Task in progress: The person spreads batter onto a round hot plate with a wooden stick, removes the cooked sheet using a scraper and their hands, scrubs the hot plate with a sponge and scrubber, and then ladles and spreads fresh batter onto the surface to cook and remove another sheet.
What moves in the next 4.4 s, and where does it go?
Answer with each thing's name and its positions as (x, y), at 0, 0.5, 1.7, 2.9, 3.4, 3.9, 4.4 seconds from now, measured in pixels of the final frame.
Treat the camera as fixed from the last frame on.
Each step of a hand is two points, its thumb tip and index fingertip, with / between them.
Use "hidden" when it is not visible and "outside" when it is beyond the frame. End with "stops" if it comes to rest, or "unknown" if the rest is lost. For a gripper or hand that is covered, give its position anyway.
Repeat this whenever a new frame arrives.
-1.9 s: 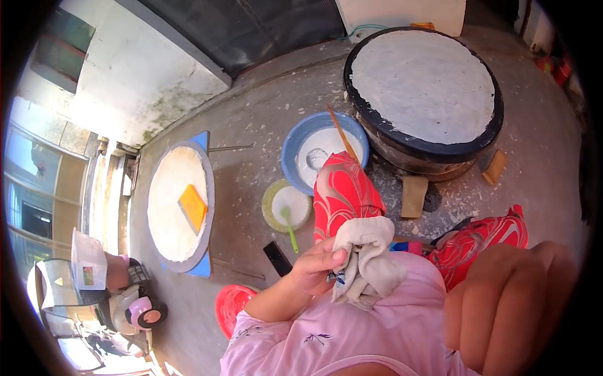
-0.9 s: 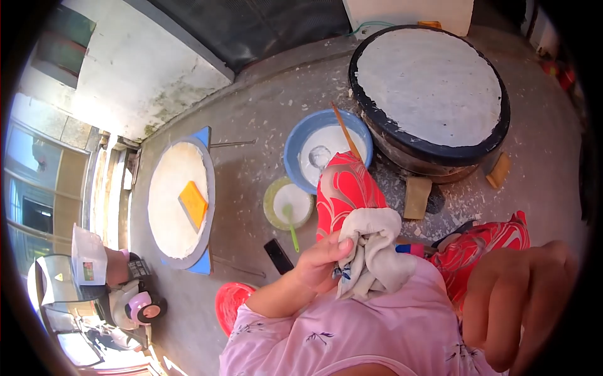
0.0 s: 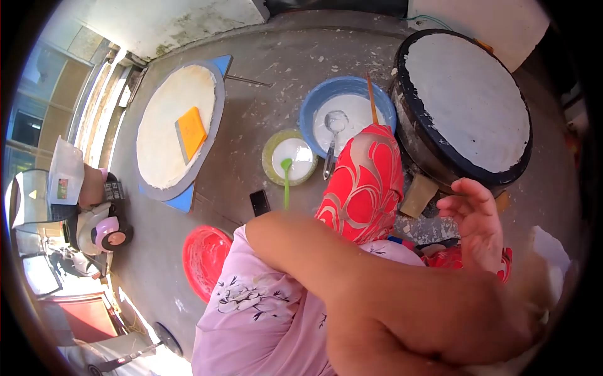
off-white cloth glove: (532, 287) (280, 183) hidden hidden hidden hidden (187, 190)
yellow scraper with metal blade: (190, 133) (190, 133) (188, 112) (535, 140) (515, 71) (411, 26) (451, 164)
right hand: (479, 245)/(463, 179) (438, 206)/(432, 172) (417, 184)/(412, 174) (542, 143)/(550, 146) (523, 74)/(525, 66) (421, 26)/(409, 15) (446, 171)/(446, 170)

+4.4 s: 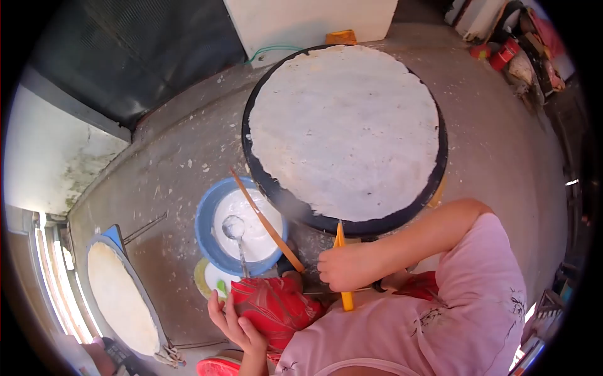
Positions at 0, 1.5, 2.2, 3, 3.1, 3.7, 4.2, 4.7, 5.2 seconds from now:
yellow scraper with metal blade: (343, 268) (382, 240) (348, 192) (366, 139) (384, 130) (425, 254) (414, 284) (212, 136) (94, 334)
thin round pancake sheet: (344, 132) (352, 119) (352, 109) (372, 94) (377, 90) (338, 150) (304, 159) (127, 180) (63, 290)
left hand: (243, 317)/(231, 297) (323, 195)/(325, 182) (322, 153)/(318, 148) (368, 106)/(373, 100) (374, 106)/(382, 100) (288, 213)/(262, 195) (206, 135)/(203, 129) (33, 257)/(32, 254) unknown
right hand: (341, 278)/(341, 275) (392, 249)/(396, 237) (346, 206)/(347, 201) (365, 156)/(366, 151) (382, 144)/(384, 138) (443, 261)/(436, 242) (426, 227)/(430, 195) (164, 72)/(171, 20) (52, 311)/(46, 304)

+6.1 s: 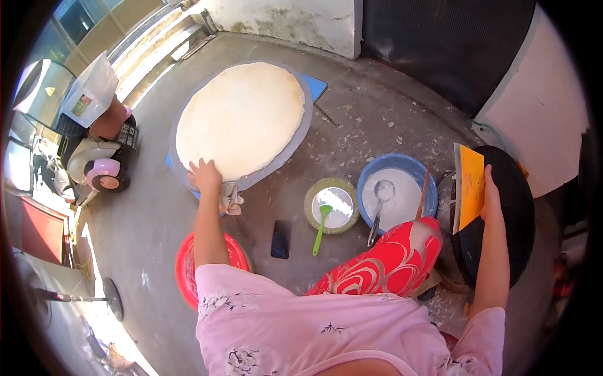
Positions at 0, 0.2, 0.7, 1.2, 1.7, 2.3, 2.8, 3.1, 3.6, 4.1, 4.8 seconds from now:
yellow scraper with metal blade: (468, 187) (438, 149) (279, 123) (265, 134) stops
tan sponge: (431, 285) (431, 285) (431, 285) (427, 280) (432, 275) (526, 241) (480, 243) (519, 205) (522, 262) (485, 144) (483, 146)
left hand: (215, 170)/(214, 163) (302, 182)/(296, 156) (270, 140)/(272, 141) (282, 161)/(278, 158) (395, 221)/(395, 200) (432, 233)/(436, 212) (442, 240)/(449, 215) (445, 243)/(450, 216) (447, 232)/(447, 211) (465, 235)/(464, 215) (457, 234)/(453, 213)
right hand: (486, 169)/(475, 174) (453, 160)/(443, 157) (431, 182)/(429, 173) (419, 284)/(428, 283) (426, 287)/(444, 277) (523, 245)/(530, 239) (482, 256)/(485, 242) (517, 218)/(521, 213) (522, 263)/(529, 257) (489, 155)/(491, 154) (487, 159)/(489, 155)

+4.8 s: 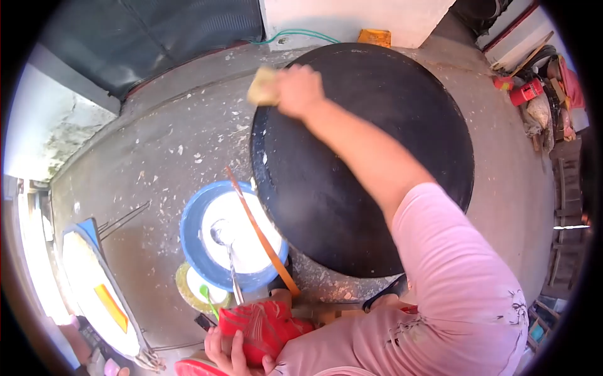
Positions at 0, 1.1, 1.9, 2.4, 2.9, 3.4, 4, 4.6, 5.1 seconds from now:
tan sponge: (267, 87) (336, 112) (344, 272) (344, 278) stops
long wooden stick: (261, 234) (261, 234) (261, 234) (260, 221) (359, 235) (385, 237) (299, 264) (343, 246) (420, 263)
left hand: (264, 351)/(237, 331) (252, 363)/(229, 345) (249, 364)/(235, 355) (244, 364)/(227, 356) (248, 366)/(233, 360) (251, 369)/(238, 364) stops
right hand: (289, 96)/(288, 86) (353, 122)/(347, 111) (338, 281)/(352, 266) (280, 279)/(284, 267) (404, 302)/(411, 288) (407, 310)/(410, 298) (340, 318)/(333, 305) (387, 325)/(387, 313) (450, 331)/(454, 320)

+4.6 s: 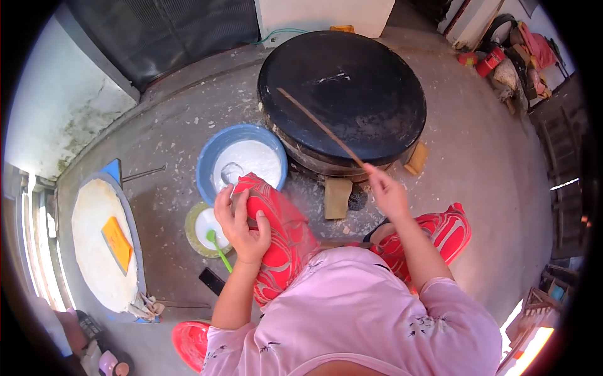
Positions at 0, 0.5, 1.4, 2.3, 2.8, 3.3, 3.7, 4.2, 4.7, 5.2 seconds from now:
long wooden stick: (323, 129) (371, 109) (364, 89) (275, 154) (271, 165) stops
gray steel wool scrubber: (357, 198) (357, 198) (357, 198) (357, 198) (357, 198) (388, 204) (380, 123) (354, 68) (314, 99) (317, 89)
right hand: (372, 180)/(368, 169) (415, 139)/(412, 131) (414, 98)/(411, 93) (298, 189)/(291, 173) (355, 205)/(354, 202) (389, 203)/(389, 195) (386, 128)/(382, 118) (341, 73)/(336, 69) (321, 93)/(313, 87) (327, 88)/(320, 84)

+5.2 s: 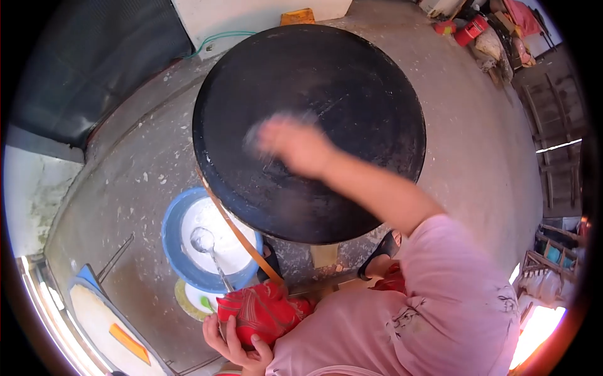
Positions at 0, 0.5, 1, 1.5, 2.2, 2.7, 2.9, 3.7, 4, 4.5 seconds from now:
long wooden stick: (240, 235) (240, 235) (240, 235) (240, 235) (240, 235) (240, 235) (240, 235) (240, 235) (242, 237) (239, 247)
gray steel wool scrubber: (276, 134) (320, 179) (276, 30) (381, 54) (180, 200) (326, 169) (320, 123) (340, 296) (343, 345) (343, 345)
left hand: (255, 336)/(230, 320) (245, 327)/(222, 311) (243, 316)/(219, 303) (233, 310)/(210, 298) (248, 351)/(221, 337) (246, 357)/(221, 346) (242, 355)/(217, 344) (254, 360)/(234, 356) (248, 365)/(223, 360) (210, 322)/(204, 313)
right hand: (291, 141)/(280, 134) (340, 197)/(321, 192) (280, 42)/(279, 40) (380, 56)/(381, 51) (218, 188)/(208, 188) (341, 155)/(331, 143) (324, 118)/(316, 107) (339, 251)/(338, 243) (267, 285)/(273, 266) (294, 284)/(292, 279)

